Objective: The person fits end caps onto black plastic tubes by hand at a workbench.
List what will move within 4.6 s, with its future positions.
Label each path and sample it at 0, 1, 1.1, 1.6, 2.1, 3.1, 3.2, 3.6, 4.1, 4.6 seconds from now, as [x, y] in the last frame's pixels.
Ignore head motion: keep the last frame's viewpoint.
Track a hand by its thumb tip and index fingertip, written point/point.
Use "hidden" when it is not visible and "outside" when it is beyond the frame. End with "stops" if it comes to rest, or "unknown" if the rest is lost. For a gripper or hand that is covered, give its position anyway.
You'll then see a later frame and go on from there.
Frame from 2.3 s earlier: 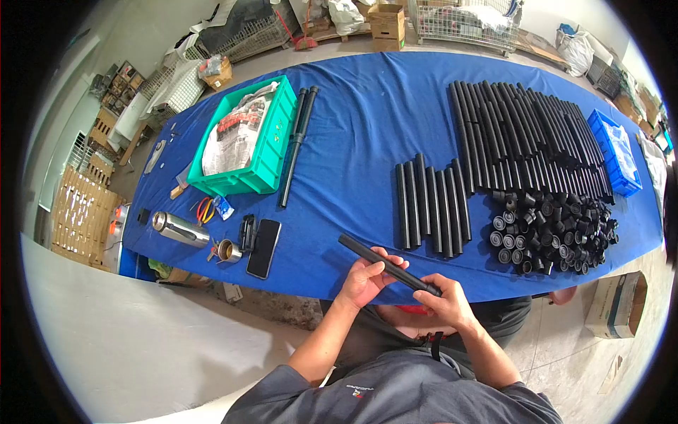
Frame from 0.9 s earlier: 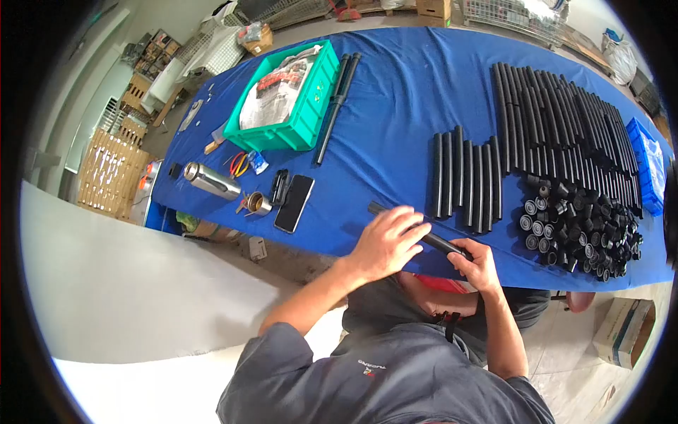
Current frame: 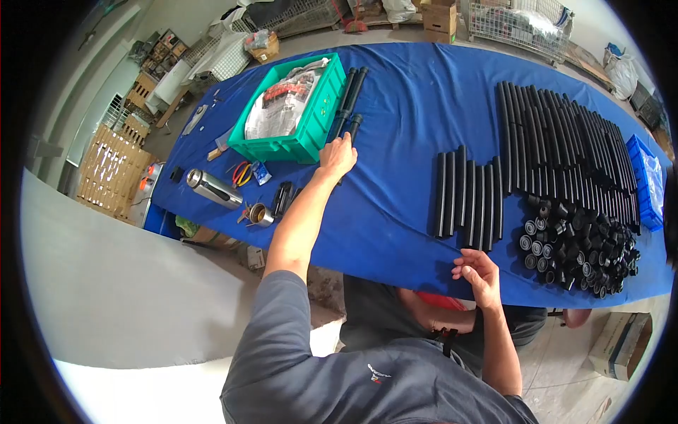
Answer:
black plastic tube: [441, 194] [441, 194] [441, 194] [441, 194] [430, 195] [420, 193] [420, 193] [419, 193] [421, 193] [412, 218]
black plastic end cap: hidden hidden hidden hidden hidden hidden hidden [516, 253] [505, 261] [505, 261]
left hand: [353, 149]/[345, 134] [338, 143]/[334, 135] [336, 142]/[333, 138] [361, 141]/[349, 127] [432, 193]/[420, 182] [425, 188]/[417, 173] [425, 189]/[417, 173] [426, 189]/[417, 174] [428, 189]/[427, 174] [421, 205]/[417, 197]
right hand: [463, 268]/[462, 251] [464, 265]/[462, 252] [464, 266]/[462, 253] [463, 266]/[461, 253] [461, 269]/[458, 256] [537, 213]/[551, 208] [538, 213]/[551, 207] [516, 263]/[528, 261] [500, 277]/[519, 265] [444, 273]/[448, 250]

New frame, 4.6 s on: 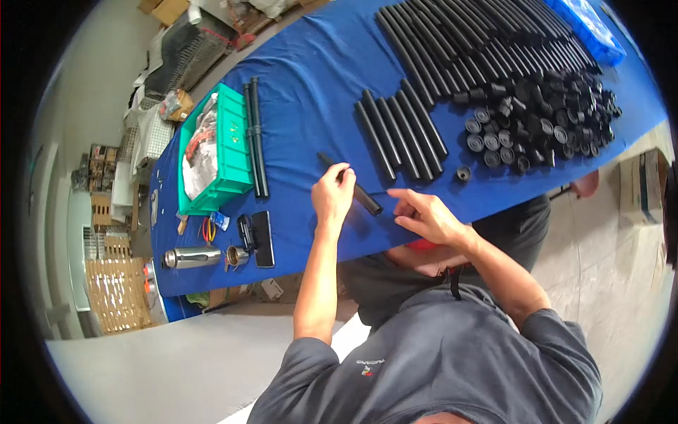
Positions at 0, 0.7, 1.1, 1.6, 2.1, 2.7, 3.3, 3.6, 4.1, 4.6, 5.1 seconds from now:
black plastic tube: [351, 184] [382, 214] [385, 210] [384, 208] [365, 209] [379, 205] [377, 212] [350, 199] stops
black plastic end cap: [463, 174] [463, 174] [463, 174] [463, 174] [463, 174] [463, 174] [463, 174] [463, 174] [461, 174] [410, 202] [407, 201]
left hand: [349, 169]/[343, 163] [377, 209]/[364, 208] [379, 222]/[375, 202] [382, 222]/[378, 203] [352, 200]/[363, 205] [383, 213]/[378, 194] [375, 213]/[398, 206] [368, 202]/[373, 189] [369, 202]/[366, 188] [371, 201]/[368, 188] [374, 198]/[370, 188]
right hand: [399, 220]/[392, 197] [408, 221]/[405, 203] [407, 217]/[407, 199] [407, 222]/[401, 199] [407, 221]/[397, 195] [411, 212]/[402, 191] [406, 224]/[406, 205] [431, 215]/[437, 191] [457, 184]/[466, 167] [406, 210]/[407, 191] [401, 210]/[400, 189]

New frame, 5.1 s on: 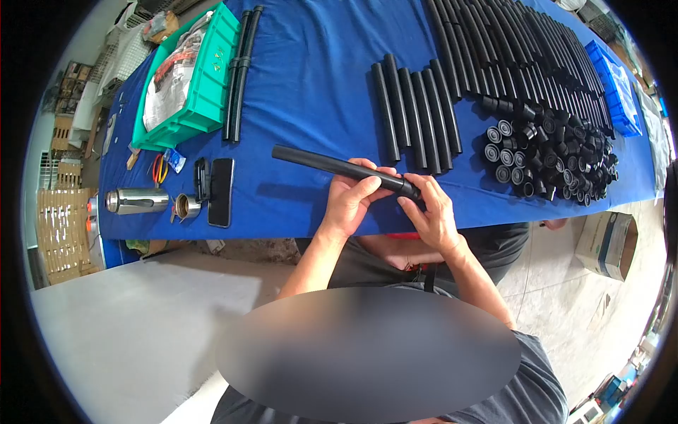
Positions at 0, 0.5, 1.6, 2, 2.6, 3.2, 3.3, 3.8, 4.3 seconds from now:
black plastic tube: [341, 167] [346, 162] [359, 178] stops
black plastic end cap: [411, 191] [412, 193] [423, 199] [427, 198] [425, 204] [425, 205] [424, 204] [425, 204] [420, 212]
left hand: [376, 178]/[374, 164] [380, 174]/[381, 164] [343, 173]/[349, 161] [347, 181]/[348, 165] [350, 178]/[354, 166] [348, 178]/[350, 167] [347, 176]/[351, 166] stops
right hand: [402, 200]/[407, 175] [403, 200]/[408, 178] [405, 204]/[413, 183] [404, 204]/[406, 190] stops

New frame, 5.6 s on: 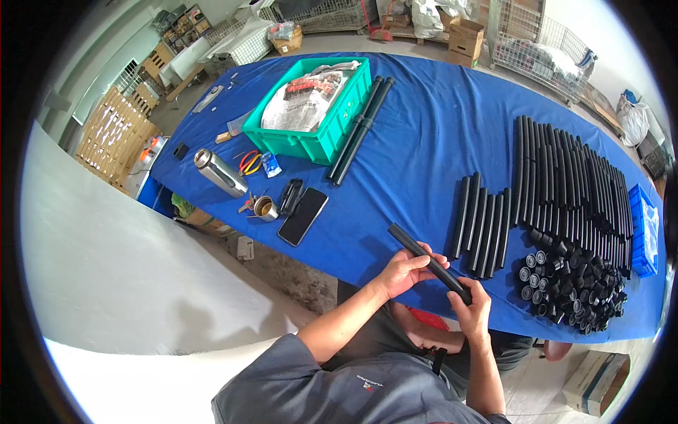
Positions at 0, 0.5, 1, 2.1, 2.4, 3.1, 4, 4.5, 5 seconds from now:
black plastic tube: [429, 262] [429, 266] [433, 218] [387, 94] [387, 94] [385, 101] stops
black plastic tube: [461, 216] [461, 216] [461, 216] [461, 216] [461, 216] [461, 216] [437, 212] stops
black plastic end cap: [466, 296] [464, 297] [474, 223] [395, 82] stops
black plastic end cap: [535, 234] [535, 234] [535, 234] [535, 234] [535, 234] [535, 234] [535, 234] [531, 245] [526, 257]
left hand: [427, 258]/[431, 251] [408, 236]/[397, 202] [420, 226]/[424, 209] [391, 100]/[387, 96] [390, 101]/[385, 97] [434, 131]/[427, 123] [450, 210]/[442, 185] [446, 207]/[447, 192] [446, 206]/[448, 192]
right hand: [453, 290]/[460, 277] [454, 296]/[456, 285] [465, 296]/[475, 269] [454, 299]/[460, 285] [454, 298]/[460, 285] [456, 295]/[462, 284] [459, 297]/[462, 292] [535, 239]/[542, 231] [537, 236]/[545, 225]

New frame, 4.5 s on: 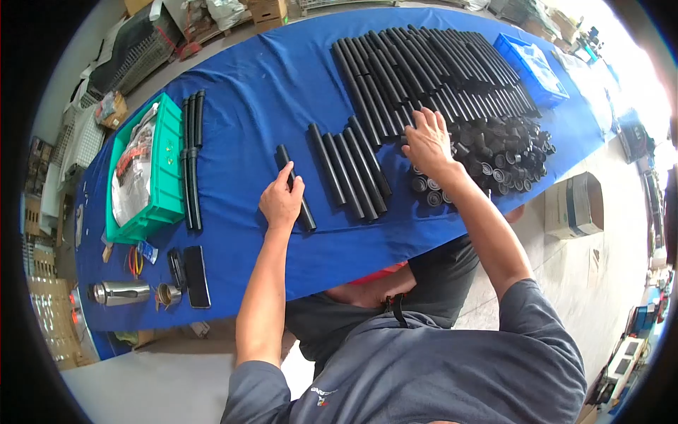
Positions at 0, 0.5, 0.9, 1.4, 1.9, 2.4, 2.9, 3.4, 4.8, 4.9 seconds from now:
black plastic tube: [297, 189] [297, 187] [297, 188] [296, 188] [292, 207] [334, 252] [338, 254] [338, 253] [321, 251] [322, 251]
black plastic end cap: [407, 154] [407, 171] [406, 187] [402, 220] [407, 217] stops
left hand: [298, 179]/[291, 164] [297, 178]/[291, 164] [298, 178]/[291, 164] [303, 179]/[291, 165] [287, 193]/[283, 189] [328, 252]/[313, 233] [339, 265]/[336, 250] [342, 268]/[338, 247] [297, 243]/[312, 244] [303, 246]/[316, 245]
right hand: [408, 146]/[410, 133] [407, 142]/[409, 127] [404, 196]/[410, 180] [405, 228]/[407, 195] [344, 259]/[338, 239] [355, 266]/[344, 239] [362, 263]/[350, 238] [364, 262]/[354, 244] [363, 257]/[352, 233] [363, 258]/[351, 237]

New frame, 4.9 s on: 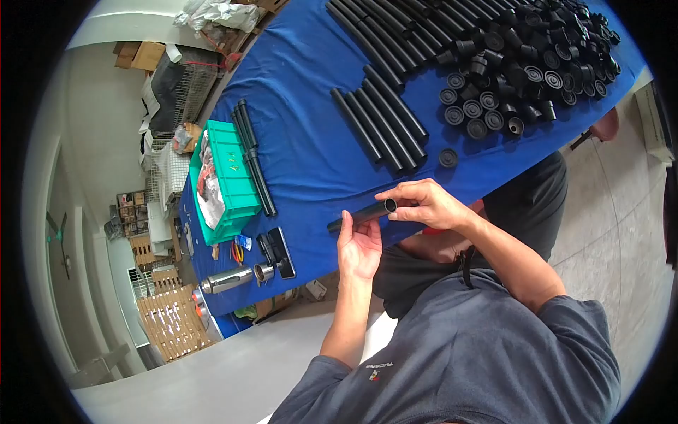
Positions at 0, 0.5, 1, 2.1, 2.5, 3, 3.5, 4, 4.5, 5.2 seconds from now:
black plastic tube: [362, 214] [364, 210] [343, 207] [337, 209] [338, 210] [348, 206] stops
black plastic end cap: [448, 158] [448, 158] [448, 158] [396, 192] [399, 195] [410, 199] stops
left hand: [342, 213]/[356, 209] [356, 208]/[371, 199] [356, 204]/[355, 191] [357, 204]/[353, 193] [362, 204]/[356, 194] [346, 208]/[349, 194] [350, 210]/[352, 198] [350, 211]/[348, 199] stops
right hand: [393, 218]/[378, 198] [392, 219]/[386, 196] [413, 204]/[411, 171] [390, 204]/[390, 185] [394, 207]/[391, 186] [401, 213]/[401, 192] [393, 214]/[392, 195] [391, 213]/[393, 197] [389, 214]/[387, 189] [389, 214]/[388, 192]

